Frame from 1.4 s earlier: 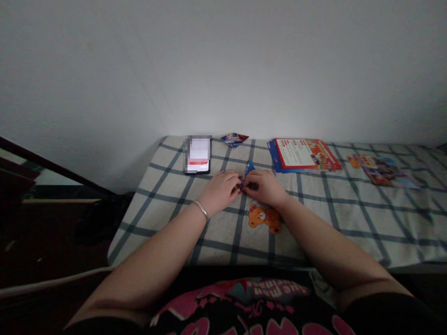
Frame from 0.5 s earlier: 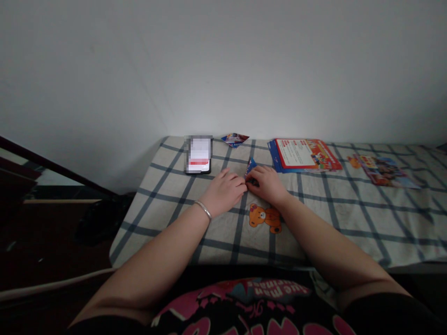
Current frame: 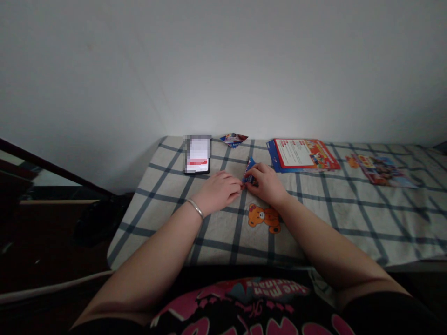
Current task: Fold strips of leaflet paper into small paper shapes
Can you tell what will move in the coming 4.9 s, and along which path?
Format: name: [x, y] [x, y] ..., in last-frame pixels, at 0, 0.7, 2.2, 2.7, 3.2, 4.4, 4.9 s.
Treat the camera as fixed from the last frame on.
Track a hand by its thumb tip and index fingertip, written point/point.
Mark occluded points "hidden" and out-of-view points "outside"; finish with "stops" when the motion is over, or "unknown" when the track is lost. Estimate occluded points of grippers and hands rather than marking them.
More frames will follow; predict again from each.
left hand: [238, 194]/[239, 194] [238, 195]/[242, 192] [240, 190]/[243, 172] [238, 186]/[239, 162] [241, 187]/[245, 162] [239, 181]/[245, 167] [231, 176]/[239, 169]
right hand: [248, 183]/[245, 177] [246, 185]/[247, 162] [251, 182]/[252, 159] [251, 182]/[248, 158] [246, 181]/[245, 158] [250, 179]/[242, 165] [252, 177]/[244, 171]

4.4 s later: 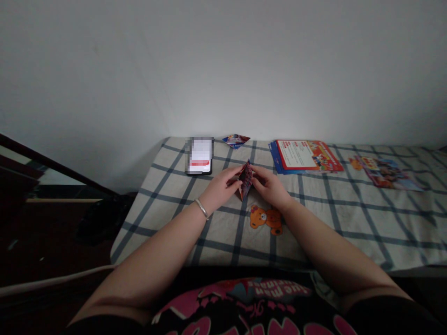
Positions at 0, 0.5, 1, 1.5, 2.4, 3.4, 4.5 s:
left hand: [240, 182]/[247, 168] [233, 177]/[241, 170] [232, 178]/[241, 174] [230, 182]/[242, 181] [246, 190]/[246, 176] [246, 187]/[245, 173] [243, 187]/[236, 172]
right hand: [252, 180]/[244, 166] [253, 178]/[246, 172] [255, 177]/[247, 174] [255, 181]/[246, 179] [256, 182]/[250, 181] [251, 184]/[246, 177] [251, 180]/[249, 178]

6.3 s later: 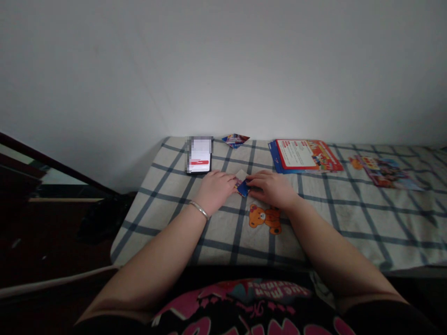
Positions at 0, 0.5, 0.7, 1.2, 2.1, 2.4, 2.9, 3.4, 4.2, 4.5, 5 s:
left hand: [237, 190]/[237, 183] [236, 190]/[235, 183] [237, 191]/[236, 184] [236, 187]/[234, 187] [235, 185]/[232, 189] [232, 184]/[231, 189] [232, 184]/[232, 189] [236, 183]/[233, 186] [230, 184]/[228, 187] [226, 186]/[224, 189] [240, 185]/[236, 187]
right hand: [249, 193]/[246, 187] [245, 194]/[241, 191] [245, 192]/[242, 191] [246, 189]/[243, 187] [254, 185]/[256, 187] [258, 184]/[259, 187] [263, 185]/[261, 185] [252, 185]/[251, 185] [251, 185]/[248, 185] stops

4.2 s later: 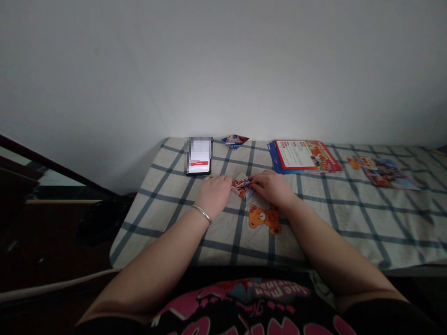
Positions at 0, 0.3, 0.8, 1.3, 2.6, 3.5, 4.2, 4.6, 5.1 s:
left hand: [230, 185]/[228, 187] [225, 186]/[223, 189] [239, 186]/[236, 188] [236, 180]/[234, 184] [240, 183]/[238, 173] [242, 183]/[240, 171] [242, 183]/[240, 178] [240, 180]/[240, 177] [239, 181]/[239, 176]
right hand: [251, 185]/[248, 186] [249, 186]/[245, 186] [248, 186]/[246, 186] [249, 181]/[246, 179] [249, 183]/[245, 174] [247, 176]/[250, 179] [247, 175]/[248, 176] [245, 179]/[243, 177] [245, 180]/[242, 177]

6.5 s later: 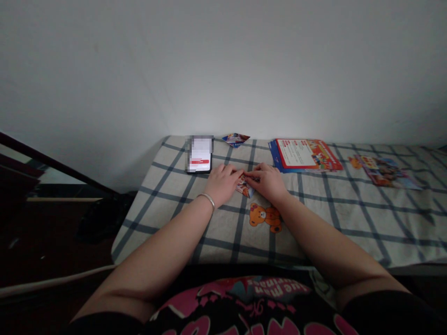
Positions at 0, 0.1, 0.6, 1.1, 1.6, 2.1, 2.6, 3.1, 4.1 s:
right hand: [246, 179]/[245, 173] [246, 178]/[245, 173] [248, 186]/[243, 185] [254, 185]/[249, 184] [262, 183]/[258, 183] [266, 182]/[261, 183] [249, 187]/[242, 186] [248, 186]/[244, 186] [249, 184]/[247, 180]

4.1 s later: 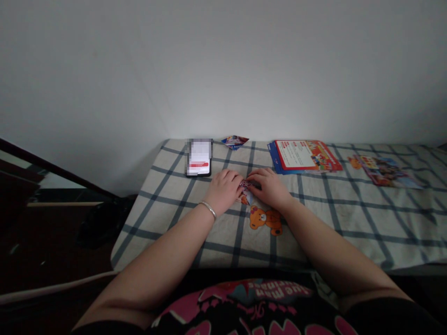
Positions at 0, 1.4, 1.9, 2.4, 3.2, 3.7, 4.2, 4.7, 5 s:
folded colorful leaflet paper: [245, 190] [246, 184] [250, 187] [245, 186] [245, 183] stops
left hand: [242, 188]/[242, 182] [238, 178]/[244, 177] [244, 186]/[246, 186] [237, 185]/[240, 186] [237, 187]/[241, 183] [235, 185]/[235, 186] [236, 186]/[234, 185] [241, 188]/[238, 187] [241, 187]/[238, 186]
right hand: [249, 186]/[247, 182] [253, 178]/[254, 179] [253, 178]/[250, 176] [251, 184]/[248, 182] [252, 185]/[250, 178] [253, 193]/[249, 185] [251, 190]/[247, 187] [256, 186]/[254, 187] [260, 185]/[261, 189]

